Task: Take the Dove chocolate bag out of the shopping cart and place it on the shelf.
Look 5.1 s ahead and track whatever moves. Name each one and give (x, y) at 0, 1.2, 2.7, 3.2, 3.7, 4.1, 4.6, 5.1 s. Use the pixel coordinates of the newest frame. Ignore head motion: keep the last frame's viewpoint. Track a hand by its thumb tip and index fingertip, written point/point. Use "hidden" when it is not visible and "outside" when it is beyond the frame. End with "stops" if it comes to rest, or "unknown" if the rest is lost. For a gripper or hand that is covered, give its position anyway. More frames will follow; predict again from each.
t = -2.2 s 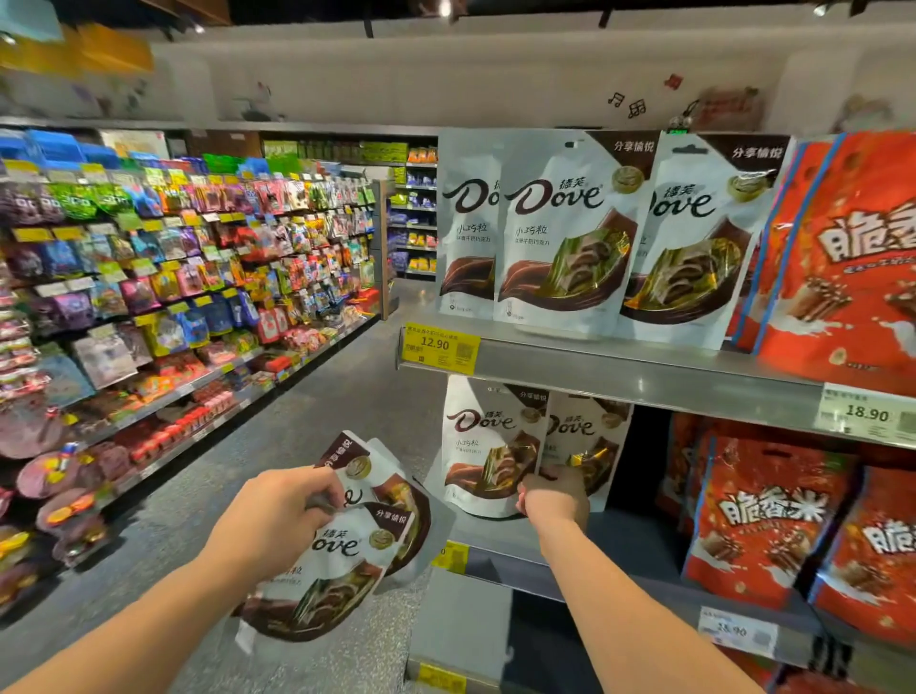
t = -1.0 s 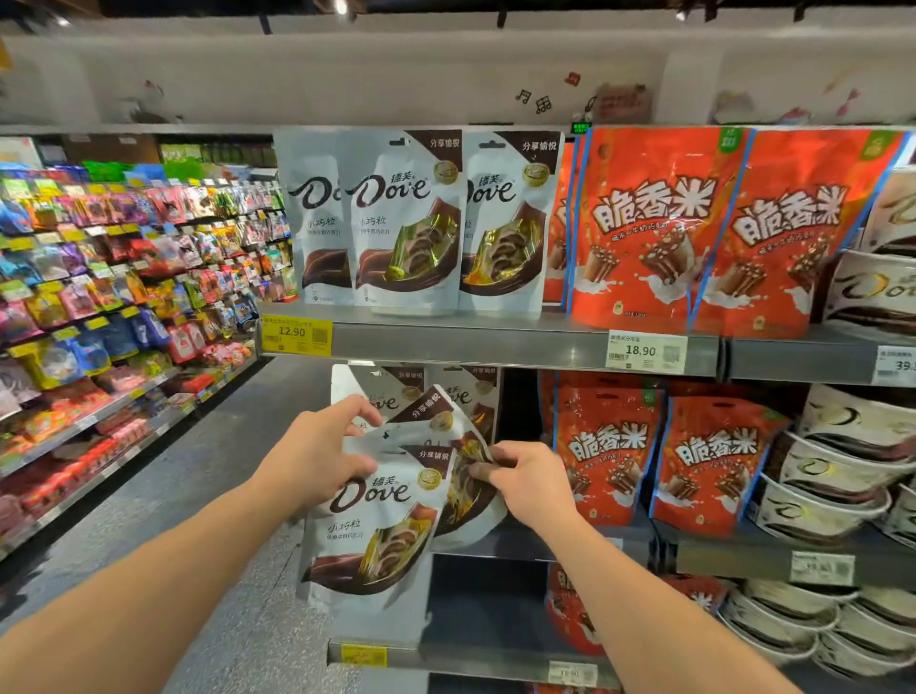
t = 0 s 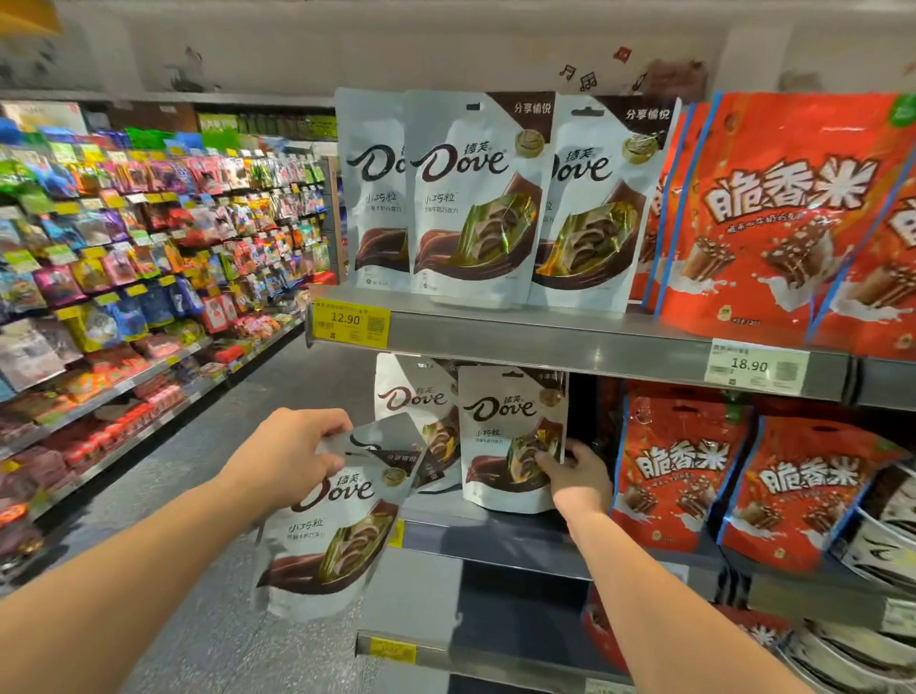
Dove chocolate bag: (511, 438) (529, 424) stops
Dove chocolate bag: (332, 522) (366, 562) hidden (505, 495) (516, 523) stops
Dove chocolate bag: hidden hidden (386, 674) (385, 691) (419, 692) (454, 564) (467, 514) (467, 516)
left hand: (338, 459)/(343, 449) (338, 514)/(334, 499) (362, 666)/(375, 651) outside/(350, 679) (399, 642)/(407, 632) (387, 661)/(354, 632) (394, 639)/(385, 620) (405, 641)/(397, 619)
right hand: (540, 452)/(551, 447) (429, 470)/(425, 484) unknown

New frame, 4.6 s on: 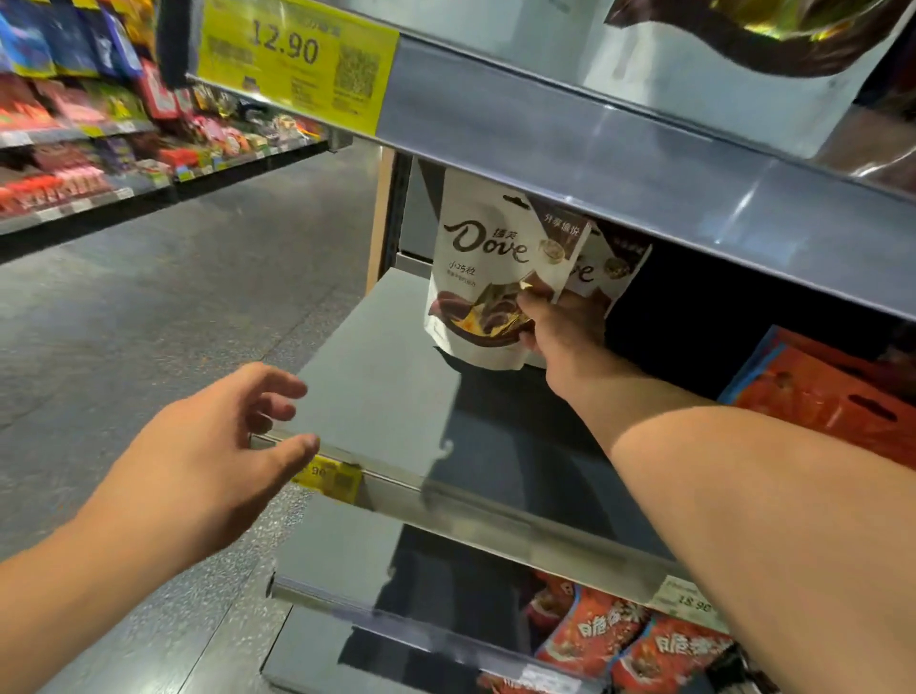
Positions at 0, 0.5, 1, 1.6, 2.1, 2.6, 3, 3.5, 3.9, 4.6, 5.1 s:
Dove chocolate bag: (498, 279) (490, 289) (465, 309) stops
left hand: (320, 440)/(308, 399) (344, 444)/(334, 399) (196, 507)/(191, 438) unknown
right hand: (515, 289)/(530, 286) (507, 317)/(521, 319) (346, 420)/(340, 433) unknown

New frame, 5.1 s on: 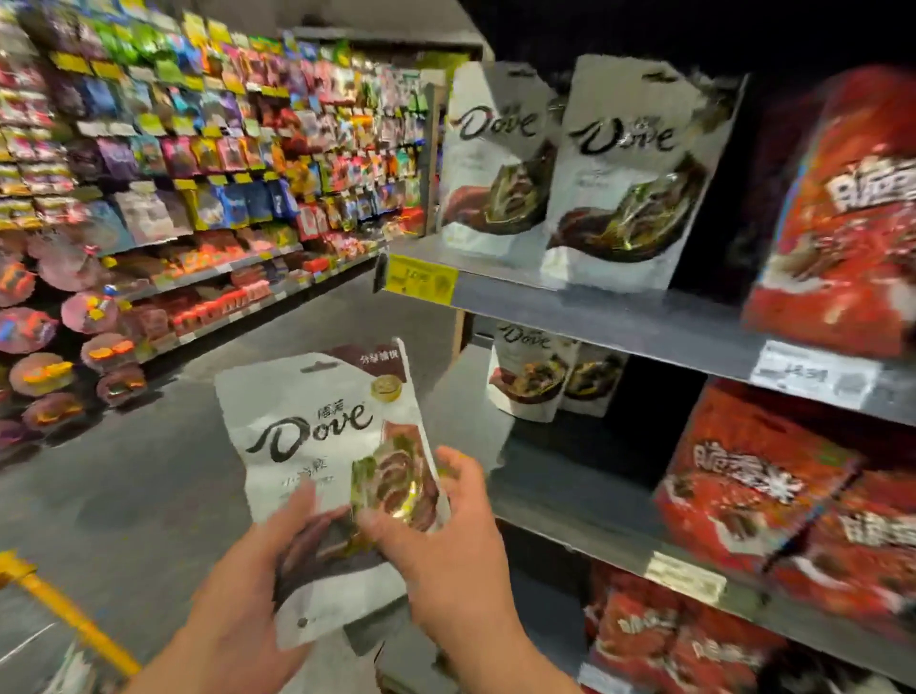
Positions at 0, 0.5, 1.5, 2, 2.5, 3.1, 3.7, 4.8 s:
Dove chocolate bag: (336, 484) (495, 474) (618, 406) (626, 407) (619, 403) stops
Dove chocolate bag: (237, 573) (498, 487) (516, 379) (525, 374) (523, 366) stops
left hand: (316, 472)/(381, 485) (566, 503)/(599, 525) (500, 393)/(497, 381) (511, 384)/(501, 374) (493, 403)/(454, 385) (140, 588)/(126, 552) outside outside
right hand: (356, 515)/(420, 449) (522, 526)/(515, 517) (603, 418)/(625, 413) (615, 420)/(636, 412) (609, 441)/(633, 451) (233, 587)/(246, 553) outside outside

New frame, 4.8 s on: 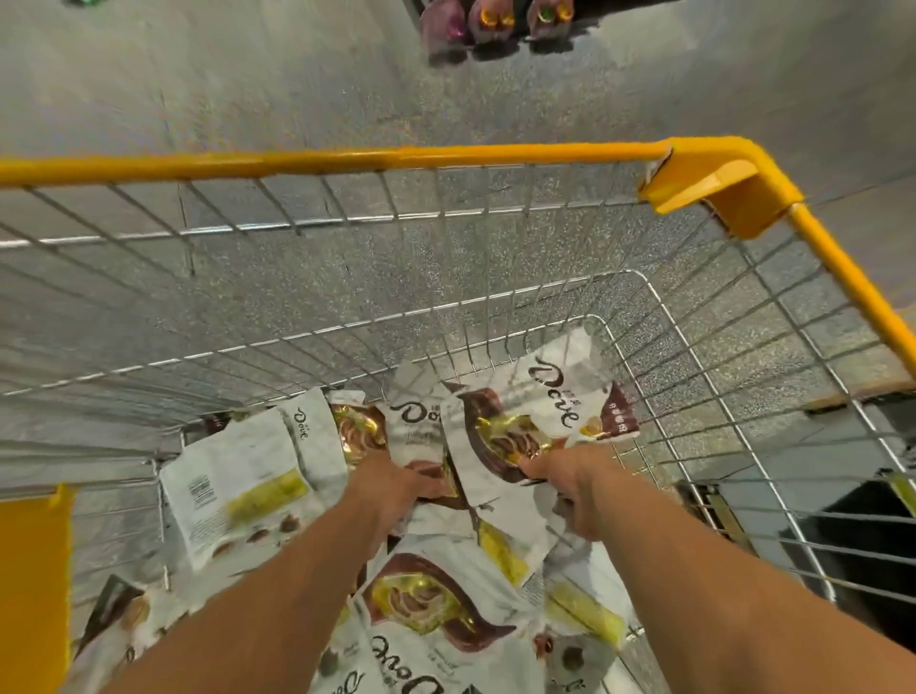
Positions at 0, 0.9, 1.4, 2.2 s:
Dove chocolate bag: (419, 436) (448, 690) hidden hidden
Dove chocolate bag: (532, 415) outside hidden hidden
Dove chocolate bag: (518, 522) outside hidden hidden
left hand: (461, 485)/(423, 473) outside/(434, 671) unknown
right hand: (515, 461)/(543, 469) outside unknown

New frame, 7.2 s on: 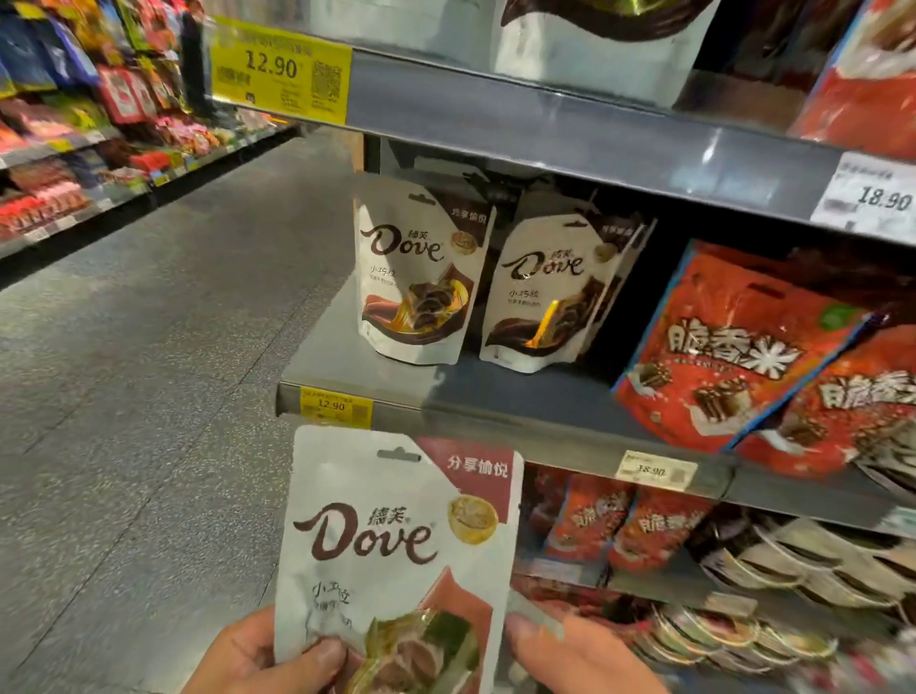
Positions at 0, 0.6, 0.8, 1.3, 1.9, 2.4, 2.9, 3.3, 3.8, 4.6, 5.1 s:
Dove chocolate bag: (419, 269) (419, 269) (419, 269) (419, 269) (419, 269) (419, 269) (419, 269) (419, 269) (419, 269) (394, 249) (411, 258)
Dove chocolate bag: hidden (392, 612) (400, 618) (432, 656) (387, 481) (363, 471) (349, 503) (367, 469) (367, 470) (302, 469) (271, 461)
Dove chocolate bag: hidden (490, 655) (515, 623) (484, 523) (529, 319) (504, 330) (496, 341) (509, 308) (541, 321) (520, 299) (520, 299)

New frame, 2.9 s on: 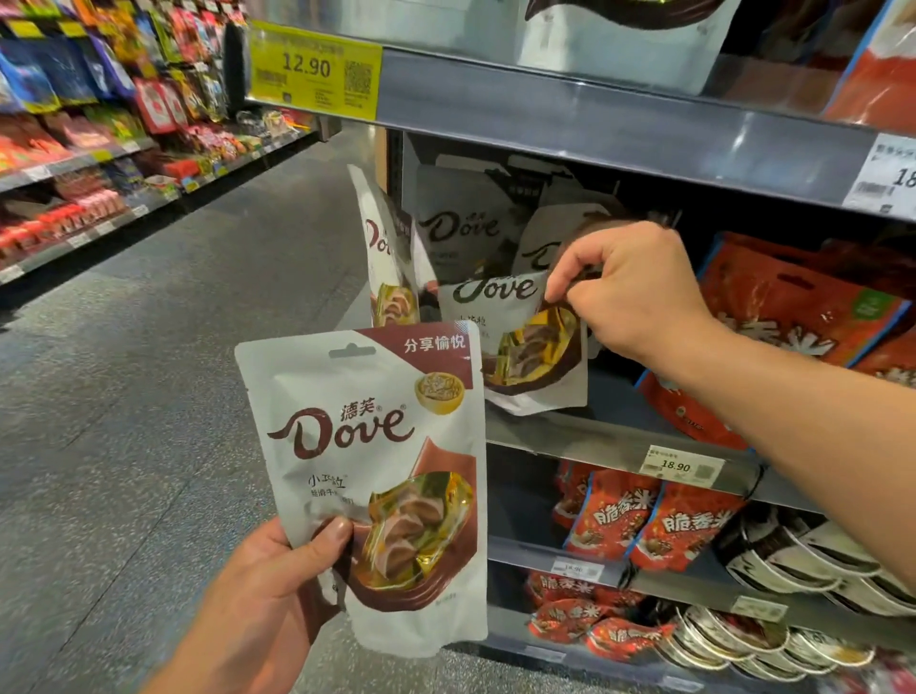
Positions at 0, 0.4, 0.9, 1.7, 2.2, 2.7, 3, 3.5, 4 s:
Dove chocolate bag: (389, 258) (389, 258) (389, 258) (409, 240) (428, 252) (421, 259) stops
Dove chocolate bag: (378, 484) (395, 451) (395, 452) (334, 450) (304, 444) (376, 504) (413, 520) (435, 475) (443, 428)
Dove chocolate bag: (518, 332) (531, 301) (563, 314) (542, 292) stops
left hand: (353, 537)/(380, 522) (381, 495)/(386, 476) (371, 503)/(385, 478) (308, 500)/(326, 478) (274, 499)/(301, 479) (353, 541)/(362, 536) (385, 561)/(399, 559) (416, 501)/(420, 499) (433, 521)/(415, 499)
right hand: (583, 289)/(546, 292) (548, 262)/(559, 249) (605, 338)/(605, 304) (413, 309)/(429, 296) (454, 301)/(451, 326) (444, 587)/(417, 549) (455, 583)/(453, 576) (474, 504)/(470, 498) (459, 453)/(464, 445)

